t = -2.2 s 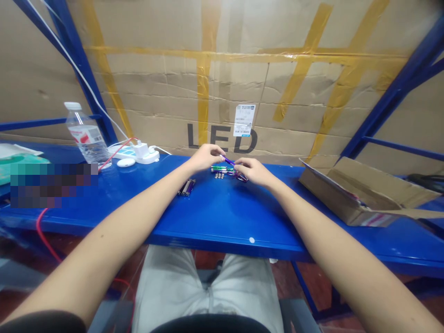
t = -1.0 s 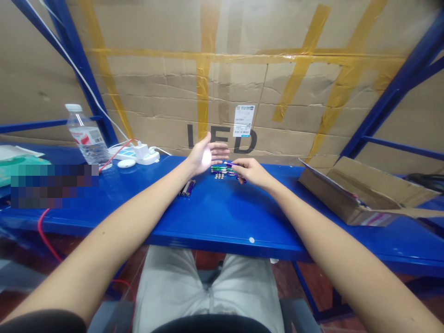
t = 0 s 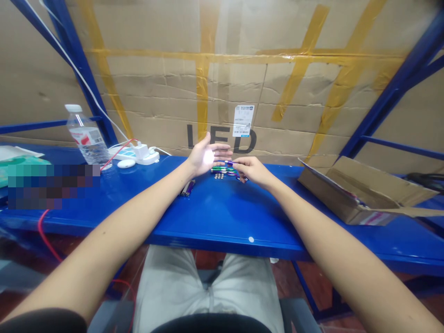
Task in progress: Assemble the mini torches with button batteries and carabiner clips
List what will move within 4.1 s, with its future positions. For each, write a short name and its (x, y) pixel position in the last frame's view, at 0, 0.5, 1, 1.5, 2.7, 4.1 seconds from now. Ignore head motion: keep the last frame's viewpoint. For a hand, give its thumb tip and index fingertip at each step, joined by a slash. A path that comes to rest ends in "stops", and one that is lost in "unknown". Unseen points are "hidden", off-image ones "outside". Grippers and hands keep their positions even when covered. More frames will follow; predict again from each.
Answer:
left hand: (211, 132)/(232, 147) (210, 131)/(232, 148) (211, 131)/(233, 148) (210, 131)/(233, 148) (219, 160)/(221, 160) (219, 165)/(224, 165)
right hand: (232, 165)/(233, 171) (231, 164)/(234, 172) (233, 163)/(233, 169) (239, 162)/(238, 169) (233, 163)/(230, 162) (232, 165)/(229, 164)

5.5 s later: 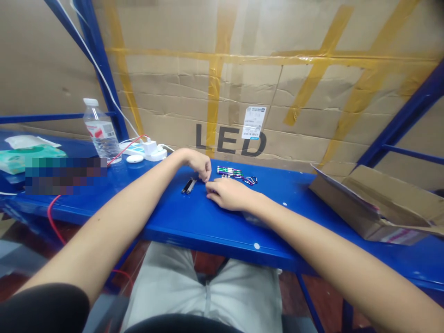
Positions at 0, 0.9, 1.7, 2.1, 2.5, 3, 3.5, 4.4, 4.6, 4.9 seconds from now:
purple mini torch body: (207, 184) (245, 182) (244, 181) (242, 180) (242, 181) (243, 181) stops
left hand: (205, 181)/(207, 182) (219, 176)/(229, 179) (214, 174)/(218, 175) (217, 180)/(217, 179) (220, 182)/(217, 180) (222, 191)/(223, 189) (221, 193)/(225, 190) (243, 181)/(247, 182) stops
right hand: (208, 197)/(212, 198) (247, 187)/(243, 184) (244, 187)/(244, 182) (242, 186)/(245, 179) (242, 187)/(245, 180) (243, 189)/(246, 181) (244, 188)/(246, 182) (246, 188)/(241, 181) stops

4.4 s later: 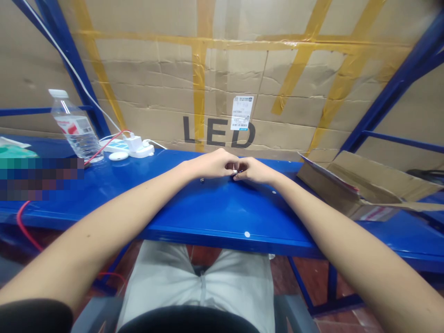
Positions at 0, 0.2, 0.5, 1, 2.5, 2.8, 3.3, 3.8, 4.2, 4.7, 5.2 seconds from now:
purple mini torch body: (236, 172) (236, 172) (236, 172) (235, 170) (238, 157) (239, 157) (239, 155) stops
left hand: (233, 173)/(236, 174) (232, 172)/(236, 174) (233, 173)/(237, 176) (233, 171)/(237, 173) (235, 161)/(236, 161) (236, 160)/(239, 160) (236, 159)/(240, 158) (236, 157)/(240, 154) (236, 159)/(238, 159) (236, 160)/(237, 159) (240, 161)/(239, 158)
right hand: (235, 179)/(231, 173) (235, 180)/(233, 174) (236, 179)/(231, 174) (235, 178)/(234, 171) (241, 160)/(235, 161) (239, 160)/(236, 158) (239, 157)/(236, 156) (243, 152)/(239, 153) (243, 155)/(235, 156) (246, 151)/(234, 150) (250, 152)/(242, 152)

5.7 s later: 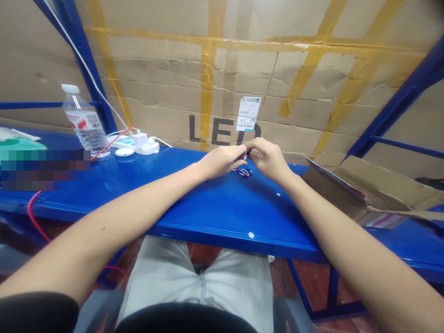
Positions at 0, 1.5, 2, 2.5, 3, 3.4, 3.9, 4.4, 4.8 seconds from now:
purple mini torch body: (247, 154) (247, 154) (247, 156) (246, 157) (246, 157) (244, 159) (238, 165) stops
left hand: (244, 163)/(243, 159) (244, 157)/(245, 158) (243, 157)/(245, 159) (242, 159)/(246, 159) (240, 161)/(244, 164) (238, 158)/(242, 158) (210, 169)/(213, 170) (207, 172)/(210, 174) (233, 158)/(235, 160)
right hand: (253, 156)/(246, 155) (248, 157)/(247, 155) (247, 158)/(247, 155) (241, 162)/(246, 158) (241, 162)/(247, 158) (241, 163)/(247, 158) (236, 171)/(240, 164) (235, 175)/(236, 168) (236, 173)/(239, 165)

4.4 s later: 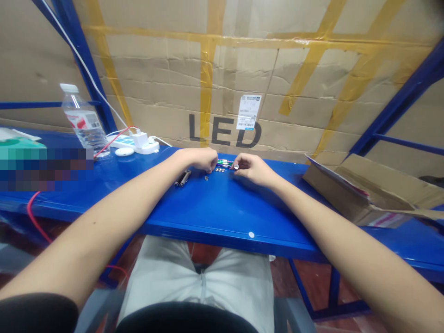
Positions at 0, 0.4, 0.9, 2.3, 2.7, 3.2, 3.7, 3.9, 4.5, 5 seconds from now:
purple mini torch body: (236, 166) (238, 164) (238, 164) (237, 165) (237, 165) (233, 161) (217, 151) (221, 153) (233, 156) (235, 159)
small metal torch part: (206, 179) (206, 179) (206, 179) (206, 179) (206, 179) (206, 179) (210, 177) (225, 164) (238, 157) (239, 158)
left hand: (207, 171)/(210, 173) (232, 157)/(234, 159) (236, 162)/(241, 164) (232, 159)/(235, 160) (233, 162)/(237, 163) (233, 160)/(232, 158) (223, 147)/(226, 144) (225, 153)/(230, 149) (234, 160)/(235, 158) (234, 153)/(231, 162)
right hand: (235, 174)/(236, 168) (236, 172)/(239, 164) (236, 171)/(239, 164) (234, 174)/(238, 166) (234, 174)/(238, 166) (227, 172)/(234, 165) (212, 178)/(210, 182) (226, 168)/(224, 168) (235, 155)/(242, 156) (235, 157)/(239, 158)

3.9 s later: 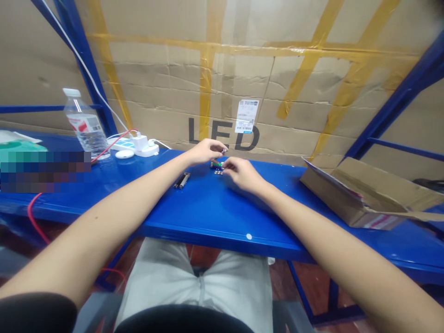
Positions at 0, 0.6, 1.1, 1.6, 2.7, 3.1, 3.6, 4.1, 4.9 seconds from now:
purple mini torch body: (219, 155) (232, 159) (233, 162) (236, 165) (240, 162) (238, 163) (228, 161) (229, 159) (234, 159)
small metal torch part: (223, 166) (236, 160) (237, 161) (239, 165) (243, 163) hidden hidden hidden hidden
torch cap with carabiner clip: hidden hidden hidden hidden (242, 175) (242, 175) (240, 174) (239, 164) (239, 161)
left hand: (224, 156)/(228, 152) (232, 163)/(233, 161) (232, 156)/(229, 165) (234, 163)/(235, 165) (240, 161)/(239, 166) (238, 162)/(240, 162) (227, 161)/(230, 162) (228, 161)/(232, 161) (235, 164)/(239, 162)
right hand: (225, 170)/(223, 170) (234, 158)/(240, 158) (233, 160)/(237, 161) (234, 166)/(244, 172) (242, 164)/(248, 168) (240, 165)/(247, 168) (240, 179)/(239, 180) (241, 165)/(235, 161) (239, 163)/(234, 160)

